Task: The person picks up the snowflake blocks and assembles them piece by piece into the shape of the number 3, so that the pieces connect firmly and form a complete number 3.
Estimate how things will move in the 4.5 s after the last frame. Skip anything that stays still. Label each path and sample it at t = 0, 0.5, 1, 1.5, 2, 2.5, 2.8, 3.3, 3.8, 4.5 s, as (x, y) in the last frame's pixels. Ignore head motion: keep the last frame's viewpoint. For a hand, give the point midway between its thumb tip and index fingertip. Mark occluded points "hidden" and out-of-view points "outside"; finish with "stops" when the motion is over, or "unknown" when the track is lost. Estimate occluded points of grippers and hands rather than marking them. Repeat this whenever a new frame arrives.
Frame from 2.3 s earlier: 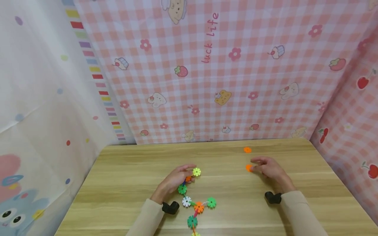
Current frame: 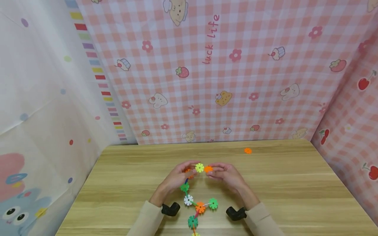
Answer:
orange snowflake block: (209, 169) (206, 169) (206, 170) (206, 169) (202, 167) (198, 168) stops
right hand: (208, 167) (205, 167) (206, 169) (205, 168) (217, 162) (244, 149) (245, 148) (245, 149) (244, 150) (241, 153)

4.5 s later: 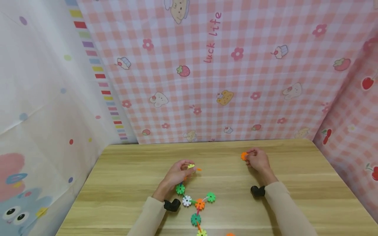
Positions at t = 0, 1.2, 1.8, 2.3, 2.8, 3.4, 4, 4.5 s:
multicolored snowflake block chain: (200, 205) (200, 207) (201, 207) (201, 208) (200, 204) (197, 195) stops
orange snowflake block: (198, 169) (201, 172) (200, 171) (200, 172) (196, 168) (187, 162) (186, 166) (186, 165)
orange snowflake block: (245, 156) (207, 172) (206, 172) (206, 172) (202, 169) (193, 162) (191, 165) (192, 165)
left hand: (194, 164) (198, 166) (198, 166) (199, 166) (194, 163) (186, 158) (181, 162) (180, 163)
right hand: (243, 153) (209, 169) (206, 169) (206, 169) (214, 184) (224, 212) (227, 195) (225, 187)

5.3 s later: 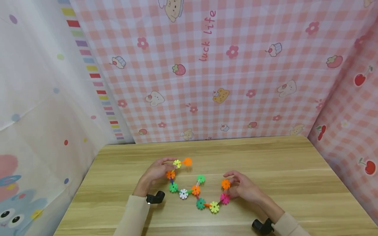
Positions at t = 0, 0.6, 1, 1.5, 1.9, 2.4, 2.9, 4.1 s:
multicolored snowflake block chain: (196, 190) (198, 187) (201, 185) (200, 184) (200, 178) (209, 169) (209, 169) (211, 172)
orange snowflake block: (182, 163) (184, 161) (184, 161) (183, 162) (182, 160) (183, 168) (184, 172) (182, 168)
orange snowflake block: (188, 162) (190, 160) (189, 159) (189, 160) (188, 159) (187, 171) (186, 177) (182, 174)
right hand: (222, 181) (224, 178) (226, 173) (226, 175) (227, 167) (230, 166) (232, 165) (229, 172)

